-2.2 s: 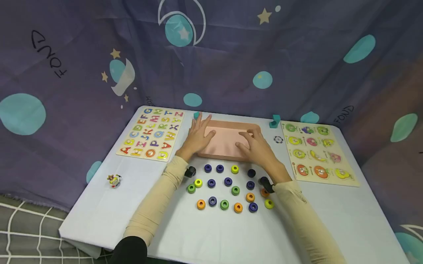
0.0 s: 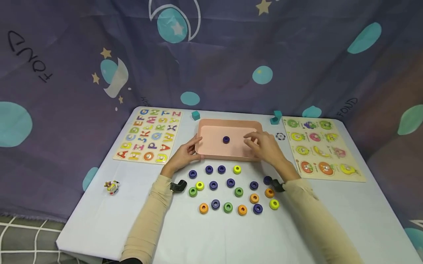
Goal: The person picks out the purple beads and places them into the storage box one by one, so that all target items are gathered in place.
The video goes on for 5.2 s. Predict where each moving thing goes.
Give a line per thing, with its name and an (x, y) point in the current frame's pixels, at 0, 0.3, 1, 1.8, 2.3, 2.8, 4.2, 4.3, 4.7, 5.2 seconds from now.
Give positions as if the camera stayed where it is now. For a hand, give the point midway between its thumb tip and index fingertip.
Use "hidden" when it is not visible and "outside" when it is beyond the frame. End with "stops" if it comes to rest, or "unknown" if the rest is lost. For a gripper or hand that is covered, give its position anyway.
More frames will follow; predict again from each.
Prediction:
purple bead: (268, 180) (268, 180) (258, 158) (236, 141) stops
purple bead: (254, 186) (254, 186) (254, 186) (254, 186) (254, 186) (252, 154) (245, 141) stops
purple bead: (231, 183) (231, 183) (231, 183) (231, 183) (231, 183) (231, 183) (230, 183) (230, 182) (229, 151) (225, 147)
right hand: (250, 140) (280, 173) (264, 160) (249, 142) (261, 185) (259, 156) (236, 184) (236, 182) (236, 152) (233, 145)

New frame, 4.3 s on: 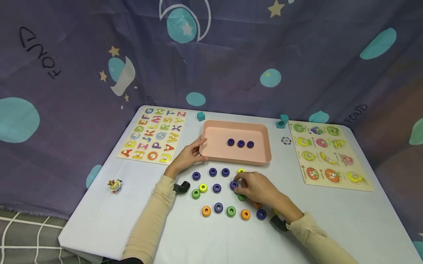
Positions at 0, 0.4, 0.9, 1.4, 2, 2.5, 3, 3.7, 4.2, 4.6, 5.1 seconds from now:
purple bead: (234, 186) (234, 153) (230, 149) stops
purple bead: (225, 172) (225, 172) (225, 172) (225, 172) (232, 160) (239, 150) stops
purple bead: (261, 214) (261, 214) (261, 214) (261, 214) (261, 214) (261, 214) (261, 214) (258, 204) (253, 152) (249, 151) (249, 151)
right hand: (240, 186) (241, 154) (238, 147) (233, 173) (238, 162) (245, 150) (259, 192) (265, 206) (261, 153) (258, 149) (236, 194)

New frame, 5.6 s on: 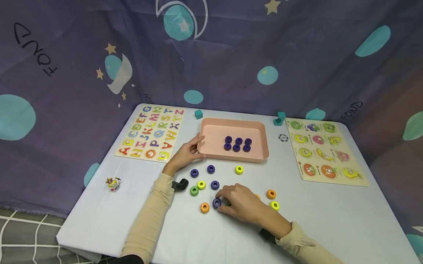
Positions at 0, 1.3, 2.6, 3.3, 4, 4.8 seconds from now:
purple bead: (217, 203) (255, 148) stops
purple bead: (215, 185) (215, 185) (252, 147) (257, 143) stops
purple bead: (211, 169) (211, 169) (211, 169) (211, 169) (210, 169) (222, 143)
right hand: (223, 204) (245, 164) (258, 150) (260, 143) (217, 170) (228, 143)

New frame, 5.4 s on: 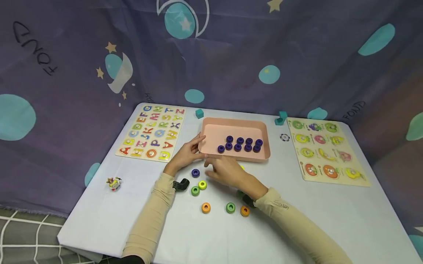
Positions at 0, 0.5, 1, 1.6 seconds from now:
purple bead: (196, 173) (196, 174) (209, 154) (221, 141)
right hand: (211, 169) (203, 174) (216, 155) (231, 136)

